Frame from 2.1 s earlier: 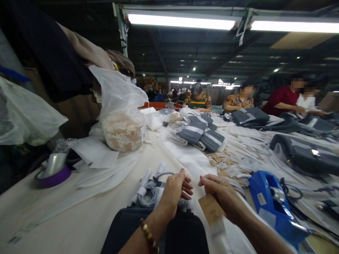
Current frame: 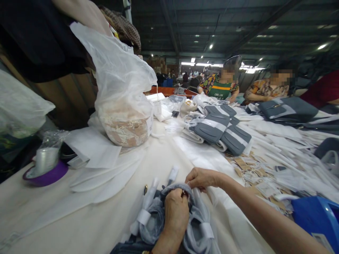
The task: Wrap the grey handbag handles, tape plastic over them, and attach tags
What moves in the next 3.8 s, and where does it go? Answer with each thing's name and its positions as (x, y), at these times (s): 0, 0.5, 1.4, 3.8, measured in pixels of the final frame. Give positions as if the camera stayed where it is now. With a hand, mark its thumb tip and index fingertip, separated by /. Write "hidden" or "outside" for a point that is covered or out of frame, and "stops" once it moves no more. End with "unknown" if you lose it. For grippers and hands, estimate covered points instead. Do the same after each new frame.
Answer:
brown cardboard hang tag: hidden hidden (192, 219) (190, 208)
dark grey handbag with wrapped handles: (162, 236) (168, 253) outside outside
left hand: (183, 194)/(189, 198) (188, 197)/(188, 203) (183, 221)/(185, 214) (182, 220)/(188, 211)
right hand: (187, 189)/(187, 193) (205, 189)/(195, 186) (199, 234)/(186, 206) (184, 224)/(183, 195)

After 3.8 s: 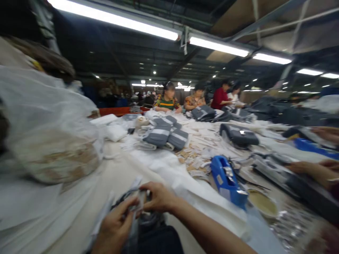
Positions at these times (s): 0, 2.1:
dark grey handbag with wrapped handles: (144, 233) outside
left hand: (134, 211)/(138, 202) (147, 230)/(139, 212)
right hand: (138, 215)/(136, 194) (151, 174)/(150, 177)

